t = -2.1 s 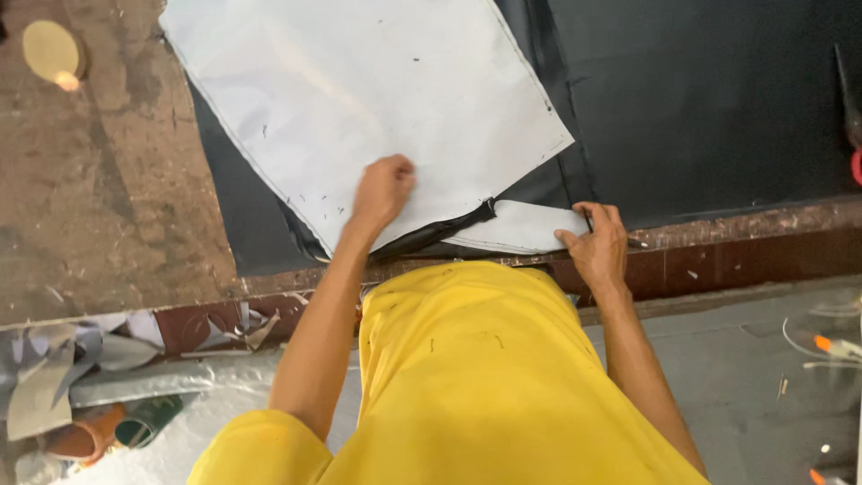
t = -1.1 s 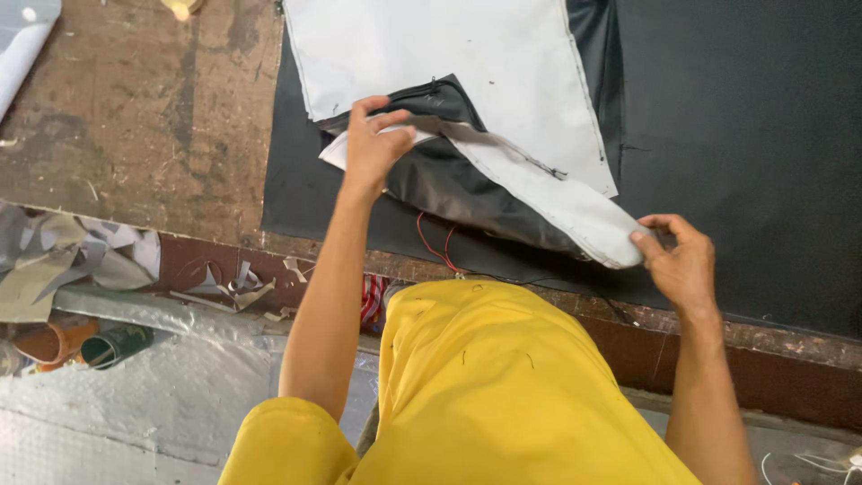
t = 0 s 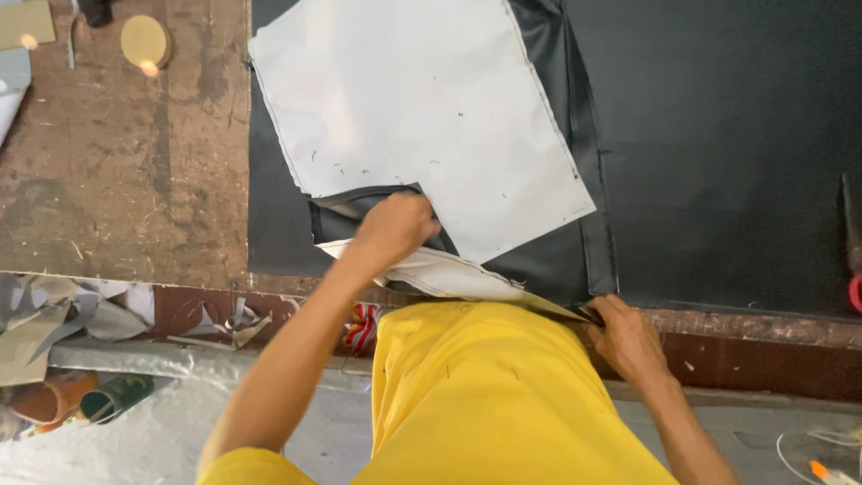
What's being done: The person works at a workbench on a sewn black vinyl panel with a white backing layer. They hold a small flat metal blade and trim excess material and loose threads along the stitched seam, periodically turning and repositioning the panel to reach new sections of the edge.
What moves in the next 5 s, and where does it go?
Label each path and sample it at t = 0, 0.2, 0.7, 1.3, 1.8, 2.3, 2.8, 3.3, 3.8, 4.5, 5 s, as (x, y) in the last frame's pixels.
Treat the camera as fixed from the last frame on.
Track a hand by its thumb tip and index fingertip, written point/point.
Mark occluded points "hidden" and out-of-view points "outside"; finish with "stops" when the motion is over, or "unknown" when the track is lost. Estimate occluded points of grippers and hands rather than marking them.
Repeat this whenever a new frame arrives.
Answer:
black vinyl panel with white backing: (431, 141) (435, 133) (443, 104) (467, 99) (463, 98) (481, 89) (504, 79) stops
small flat metal blade: hidden hidden (634, 205) (673, 218) (630, 158) (669, 126) (683, 118) (695, 165) stops
left hand: (433, 233)/(422, 219) (493, 236)/(513, 185) (540, 183)/(554, 107) (553, 181)/(557, 138) (610, 81)/(620, 74) (592, 82)/(612, 80) (598, 60)/(614, 61) (590, 89)/(606, 83) (589, 93)/(612, 82) (596, 94)/(615, 82) (613, 77)/(618, 60)
right hand: (590, 328)/(592, 307) (595, 318)/(599, 294) (651, 209)/(652, 202) (653, 220)/(661, 201) (614, 139)/(611, 139) (651, 115)/(652, 109) (679, 132)/(683, 114) (704, 185)/(704, 168) (705, 197)/(707, 179) (698, 191)/(701, 171) (698, 189)/(702, 169)

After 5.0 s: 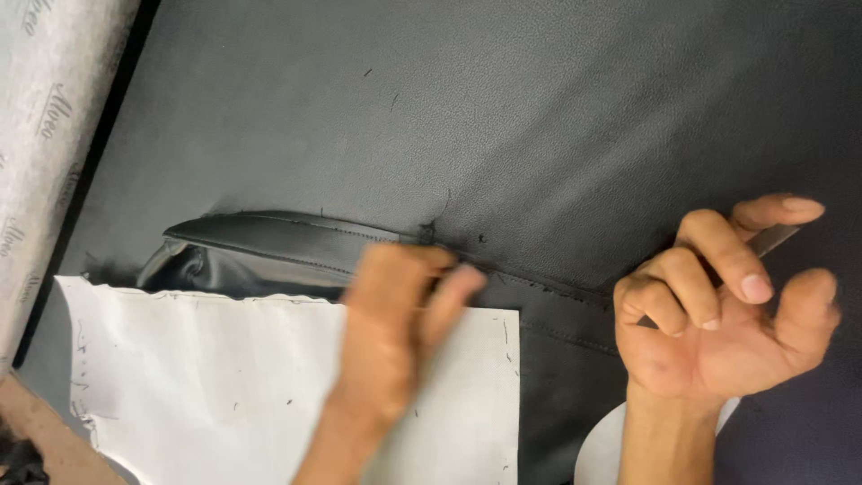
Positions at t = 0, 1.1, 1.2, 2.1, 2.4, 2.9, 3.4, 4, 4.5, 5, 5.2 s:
left hand: (461, 280)/(438, 263) (481, 297)/(480, 266) (487, 283)/(481, 266) (398, 243)/(381, 237) (458, 277)/(455, 253) (407, 250)/(384, 232) (462, 272)/(451, 255) (433, 265)/(432, 241) (373, 225)/(361, 207) (422, 289)/(439, 247) (432, 251)/(441, 240)
right hand: (831, 287)/(793, 238) (820, 287)/(790, 238) (816, 283)/(786, 235) (800, 284)/(771, 235) (798, 286)/(769, 237) (791, 284)/(765, 233) (799, 284)/(770, 236) (792, 284)/(763, 236) (784, 285)/(756, 232) (777, 290)/(750, 239) (767, 284)/(752, 236)

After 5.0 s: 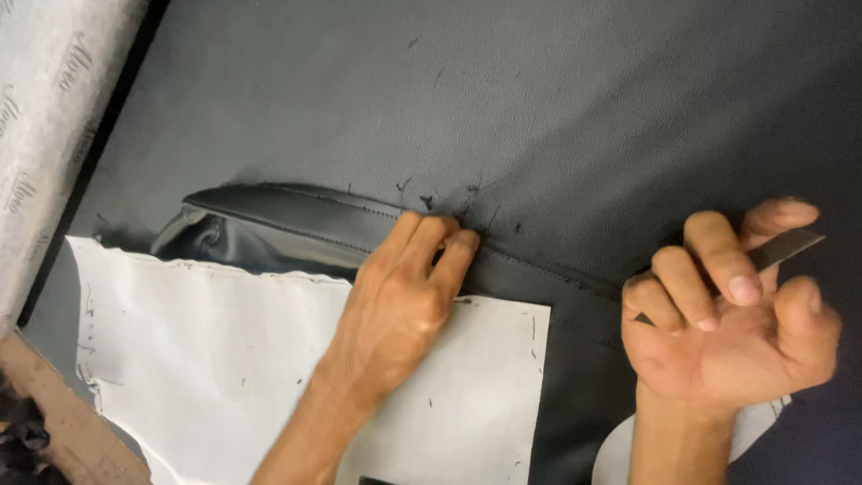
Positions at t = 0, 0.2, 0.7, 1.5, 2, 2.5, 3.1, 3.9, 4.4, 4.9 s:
small flat metal blade: (781, 249) (782, 248) (777, 251) (774, 252) outside (808, 369) (823, 364) (814, 361) (809, 360) (806, 361)
left hand: (442, 273)/(463, 231) (455, 235)/(465, 224) (452, 249)/(452, 233) (464, 241)/(444, 210) (501, 261)/(499, 256) (554, 296)/(549, 284) (559, 292)/(544, 282) (607, 351)/(615, 330) (590, 329)/(603, 303) (590, 315)/(583, 292)
right hand: (806, 296)/(784, 243) (795, 289)/(786, 240) (808, 295)/(780, 239) (803, 294)/(779, 242) outside (718, 360)/(743, 332) (715, 356)/(740, 327) (713, 349)/(741, 323) (707, 348)/(737, 322) (704, 351)/(734, 325)

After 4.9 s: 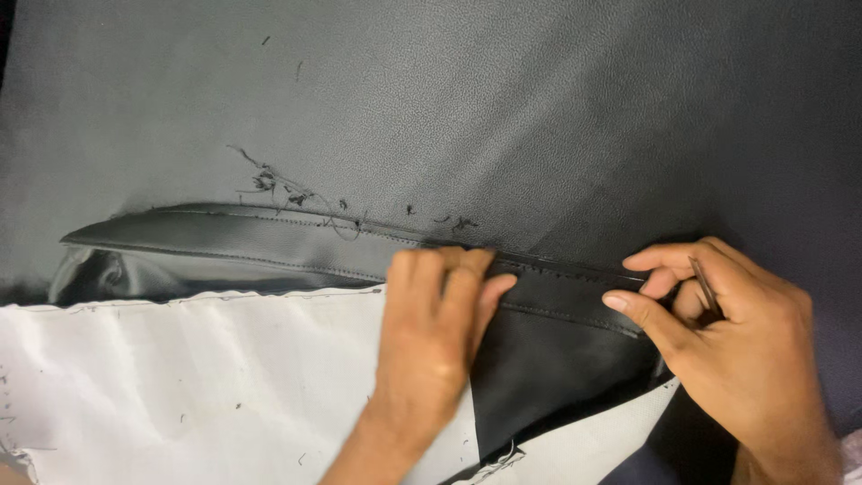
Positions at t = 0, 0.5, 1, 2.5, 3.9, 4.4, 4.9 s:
left hand: (496, 278)/(480, 255) (490, 261)/(486, 241) (508, 284)/(507, 264) (179, 171)/(173, 153) (512, 295)/(529, 254) (546, 293)/(539, 260) (468, 254)/(476, 237)

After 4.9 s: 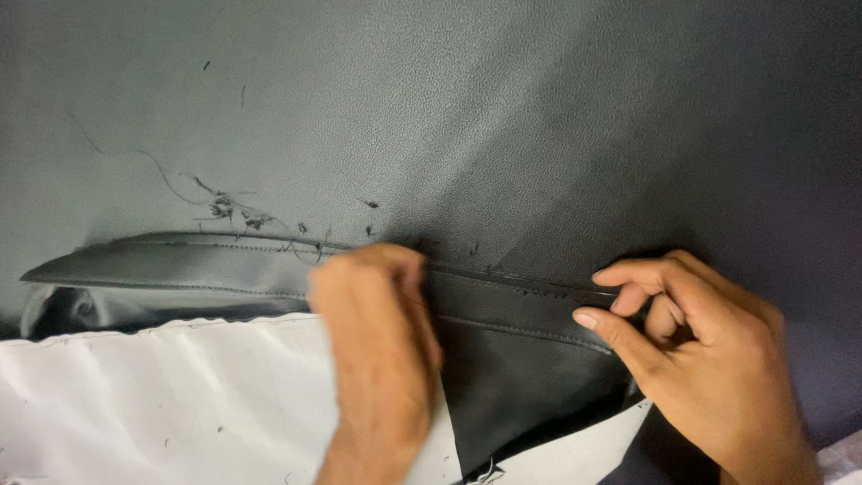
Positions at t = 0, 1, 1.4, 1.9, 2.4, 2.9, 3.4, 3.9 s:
black vinyl panel with white backing: (280, 377) (291, 375) (287, 378) (289, 377) (288, 375) (288, 374) (292, 375) (301, 374)
small flat metal blade: (675, 313) (714, 312) (709, 309) (706, 308) (704, 310) (704, 312) (707, 311) (737, 317)
left hand: (429, 274)/(433, 259) (532, 321)/(538, 287) (522, 303)/(506, 291) (551, 308)/(555, 281) (544, 343)/(557, 294) (553, 326)/(546, 297) (557, 328)/(566, 293) (578, 311)/(577, 289)
right hand: (592, 312)/(609, 281) (618, 331)/(627, 282) (615, 330)/(623, 278) (612, 327)/(622, 277) (607, 329)/(615, 280) (610, 332)/(621, 284) (608, 334)/(618, 281) (627, 345)/(641, 275)

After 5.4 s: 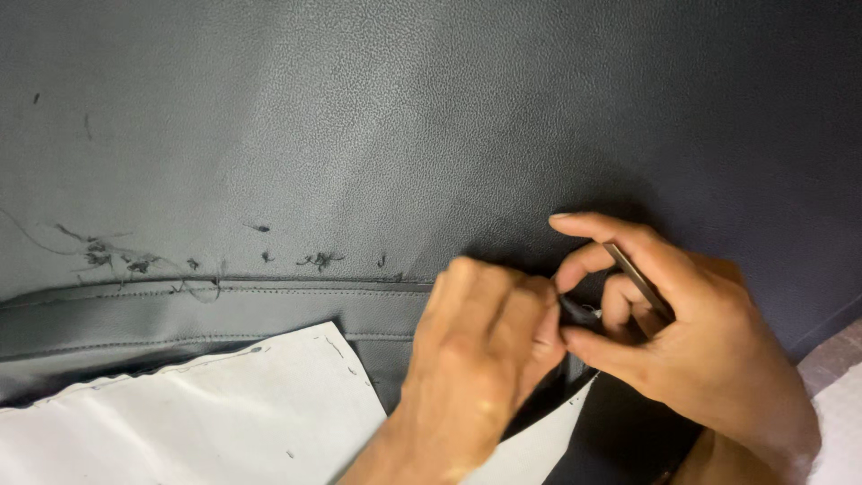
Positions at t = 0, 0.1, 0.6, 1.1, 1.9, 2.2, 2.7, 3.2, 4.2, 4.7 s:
black vinyl panel with white backing: (249, 397) (250, 397) (264, 398) (290, 393) (268, 400) stops
small flat metal blade: (638, 282) (639, 281) (664, 273) (683, 274) (537, 270) (485, 268) (437, 287) (436, 288) (426, 290) (439, 282)
left hand: (555, 319)/(552, 289) (549, 315)/(542, 292) (513, 341)/(493, 316) (604, 398)/(566, 352) (406, 367)/(380, 337) (296, 307)/(207, 264) (199, 285)/(172, 268) (57, 279)/(20, 283) (238, 296)/(191, 273) (86, 293)/(37, 278)
right hand: (565, 328)/(564, 225) (562, 330)/(562, 225) (593, 320)/(584, 243) (624, 306)/(601, 239) (656, 245)/(656, 185) (465, 294)/(459, 252) (405, 282)/(412, 257) (405, 281)/(414, 258) (394, 283)/(399, 259) (411, 274)/(416, 252)

